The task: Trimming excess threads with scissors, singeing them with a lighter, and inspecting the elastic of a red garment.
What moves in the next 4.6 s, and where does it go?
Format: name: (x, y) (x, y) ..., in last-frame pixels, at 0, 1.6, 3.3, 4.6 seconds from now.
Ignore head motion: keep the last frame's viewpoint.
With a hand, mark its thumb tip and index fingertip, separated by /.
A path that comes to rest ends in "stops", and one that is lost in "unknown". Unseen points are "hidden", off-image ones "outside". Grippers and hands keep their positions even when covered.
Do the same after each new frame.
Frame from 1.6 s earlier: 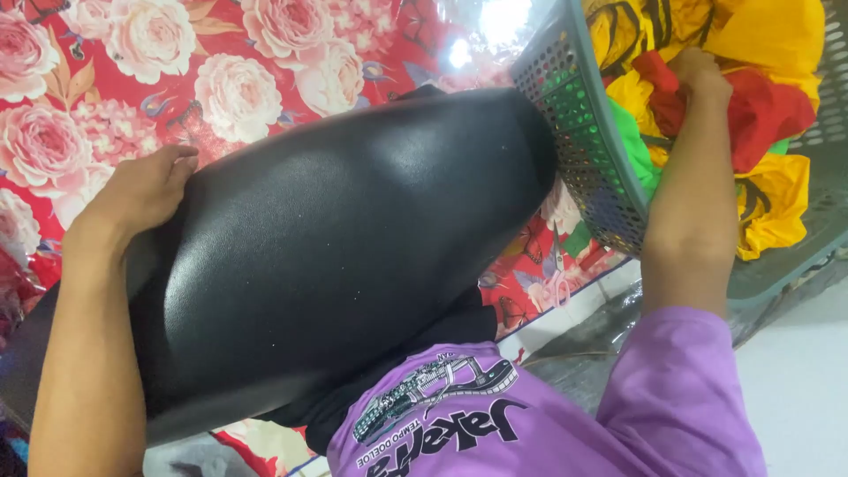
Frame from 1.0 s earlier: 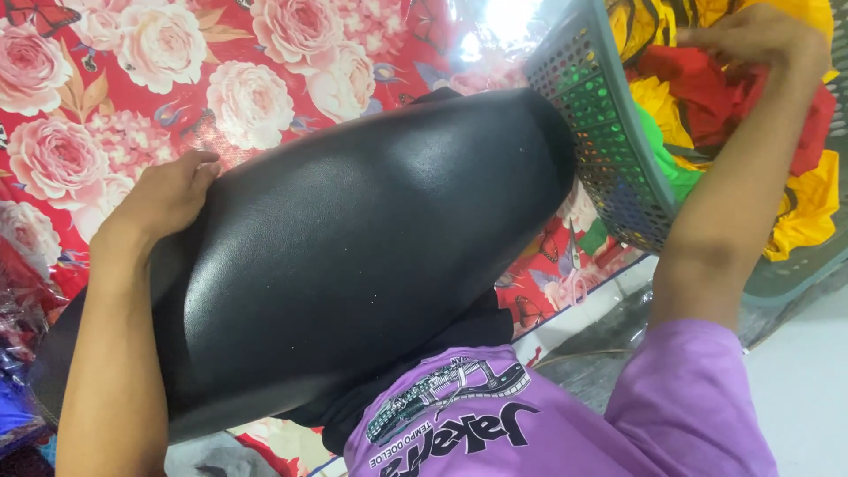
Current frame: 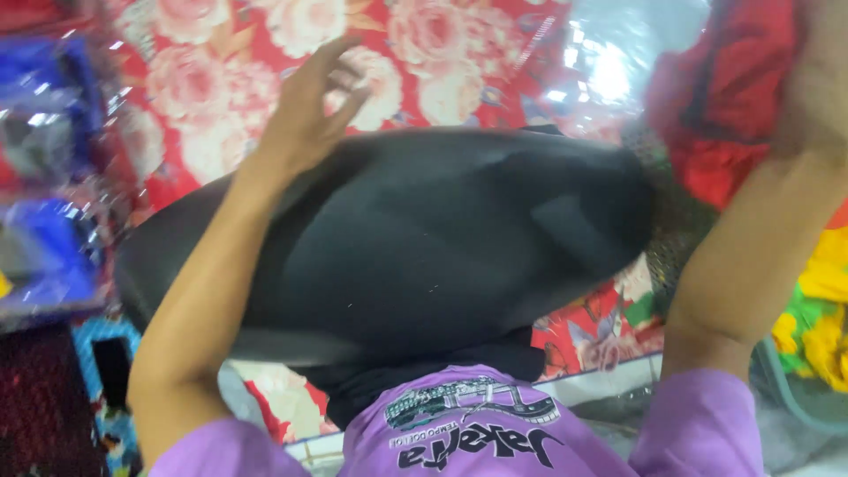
red garment with dark elastic trim: (726, 99) (272, 72) (282, 76) (312, 105)
left hand: (368, 92)/(357, 41) (207, 88)/(211, 63) unknown
right hand: (711, 38)/(717, 23) (316, 129)/(312, 97) (398, 65)/(390, 50) (339, 76)/(335, 72)

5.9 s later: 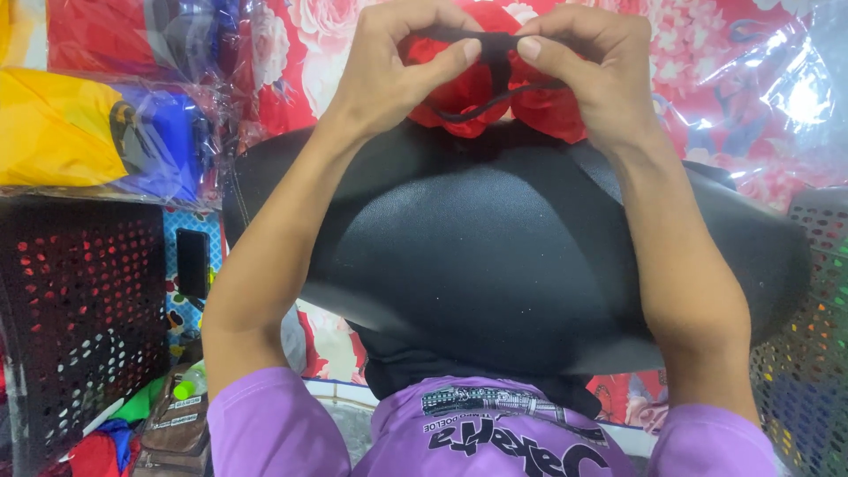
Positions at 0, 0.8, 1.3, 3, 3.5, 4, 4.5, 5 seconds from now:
red garment with dark elastic trim: (490, 77) (482, 79) (470, 86) hidden (559, 130) (546, 128) (519, 122) (512, 122)
pink-handled scissors: (641, 401) (641, 401) (641, 401) (674, 390) (691, 390) (676, 398) (651, 400) (750, 419)
left hand: (481, 45)/(485, 39) (494, 50)/(495, 44) (497, 53)/(481, 42) unknown
right hand: (522, 43)/(521, 40) (515, 30)/(509, 32) (497, 72)/(500, 34) (710, 412)/(725, 420) (740, 419)/(742, 429) (664, 410)/(657, 428) (641, 413)/(643, 420) (704, 397)/(743, 417)

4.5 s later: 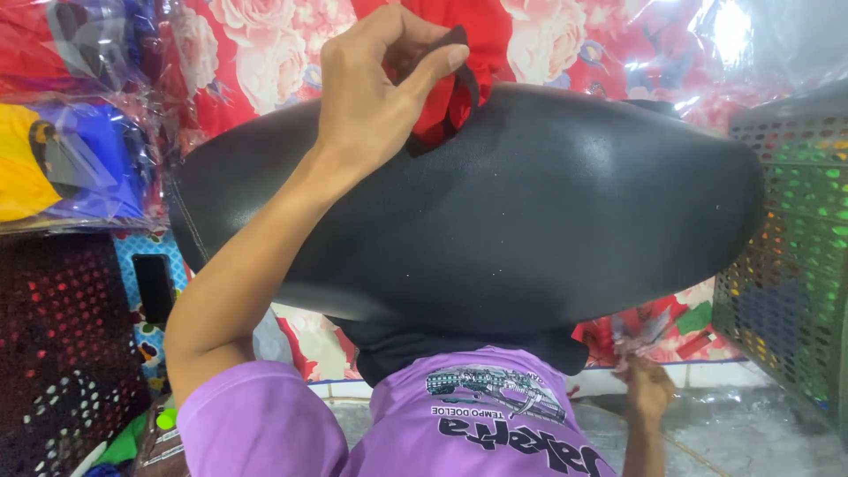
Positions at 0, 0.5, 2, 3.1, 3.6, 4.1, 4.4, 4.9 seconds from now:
red garment with dark elastic trim: (457, 66) (450, 66) (376, 46) (380, 44) (380, 48) (379, 49) (383, 55) (362, 77)
pink-handled scissors: (639, 342) (720, 331) (477, 47) (510, 30) (479, 46) (480, 44) (486, 47) (486, 76)
left hand: (460, 51)/(448, 46) (447, 30)/(438, 11) outside outside outside outside (383, 6)/outside (367, 54)/(371, 44)
right hand: (631, 356)/(635, 362) (683, 320)/(720, 330) (490, 108)/(508, 90) (511, 88)/(528, 58) (496, 103)/(506, 89) (494, 101)/(508, 88) (498, 106)/(518, 76) (515, 122)/(525, 99)

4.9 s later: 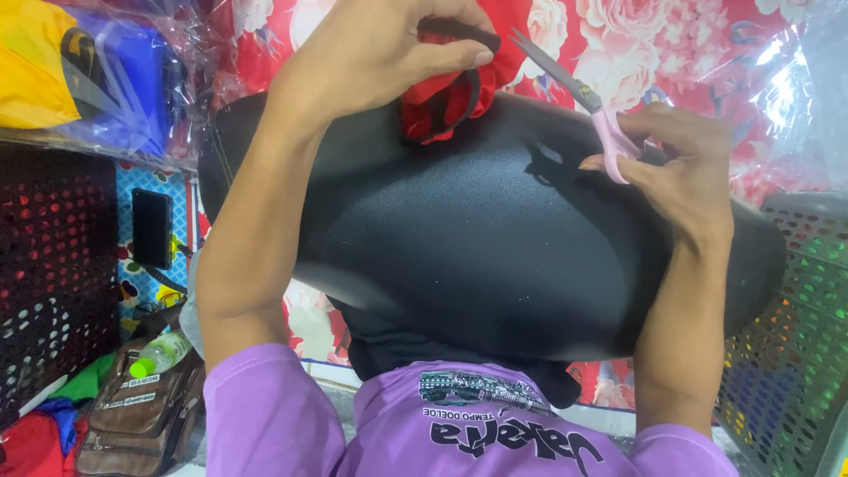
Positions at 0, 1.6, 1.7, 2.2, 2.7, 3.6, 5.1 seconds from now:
red garment with dark elastic trim: (464, 73) (472, 69) (474, 68) (482, 68) (498, 64) (536, 53) (534, 47)
pink-handled scissors: (592, 106) (600, 90) (601, 90) (611, 83) (741, 71) (658, 393) (628, 391)
left hand: (480, 51)/(482, 40) (483, 15)/(462, 17) (481, 6)/(437, 25) (495, 41)/(484, 8) unknown
right hand: (587, 153)/(606, 133) (581, 145)/(605, 128) (579, 144)/(606, 126) (599, 129)/(609, 120) (710, 80)/(725, 72) (625, 381)/(634, 384) (604, 13)/(621, 11)

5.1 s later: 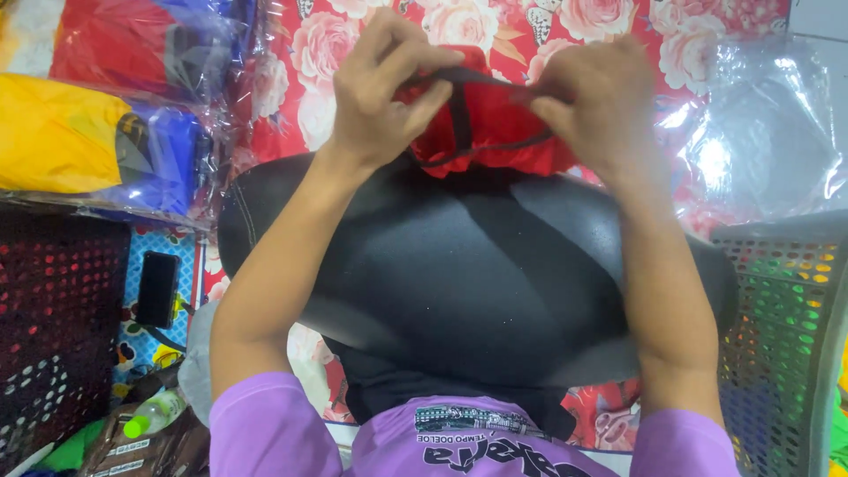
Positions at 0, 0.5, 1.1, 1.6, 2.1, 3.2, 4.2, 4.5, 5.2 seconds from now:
red garment with dark elastic trim: (488, 117) (505, 87) (500, 79) (498, 79) (517, 84) (510, 73) (494, 113) (496, 118) (515, 113)
left hand: (445, 62)/(452, 54) (464, 66)/(462, 64) (436, 51)/(433, 59) (458, 71)/(450, 73) (453, 67)/(453, 76) (400, 34)/(417, 53) (455, 80)/(442, 106) (462, 90)/(470, 82) (518, 138)/(512, 115)
right hand: (537, 94)/(547, 92) (592, 105)/(609, 73) (563, 96)/(565, 107) (498, 128)/(525, 119) (597, 95)/(596, 97) (632, 91)/(633, 90) (551, 103)/(544, 104) (540, 107)/(544, 99) (542, 123)/(556, 132)

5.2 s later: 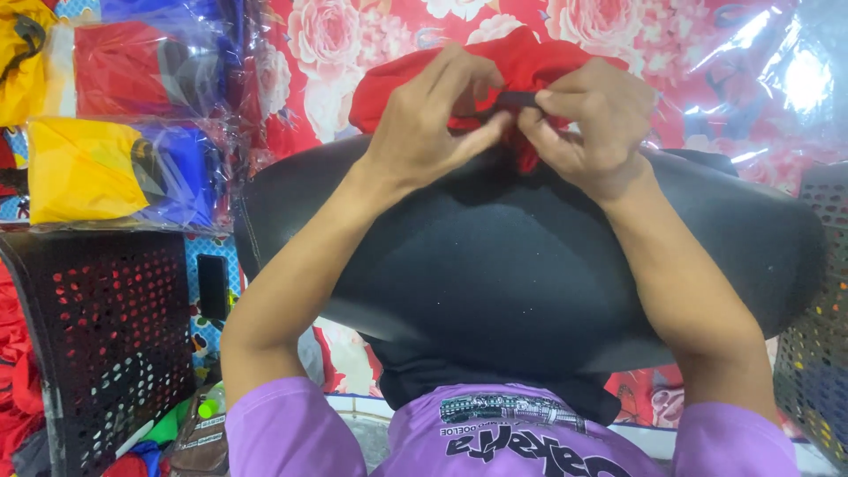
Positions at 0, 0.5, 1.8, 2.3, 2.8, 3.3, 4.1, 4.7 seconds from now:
red garment with dark elastic trim: (497, 82) (500, 62) (470, 49) (477, 72) (475, 97) (472, 83) (479, 45) (483, 77)
left hand: (506, 112)/(490, 88) (414, 45)/(413, 57) (364, 15)/(369, 25) (427, 50)/(429, 52) (437, 64)/(430, 77) (435, 62)/(426, 75) (396, 41)/(408, 43) (479, 89)/(478, 90)
right hand: (535, 88)/(550, 98) (577, 47)/(574, 55) (649, 11)/(637, 25) (556, 35)/(548, 28) (513, 84)/(505, 64) (507, 91)/(536, 64) (632, 30)/(626, 34) (549, 71)/(556, 82)

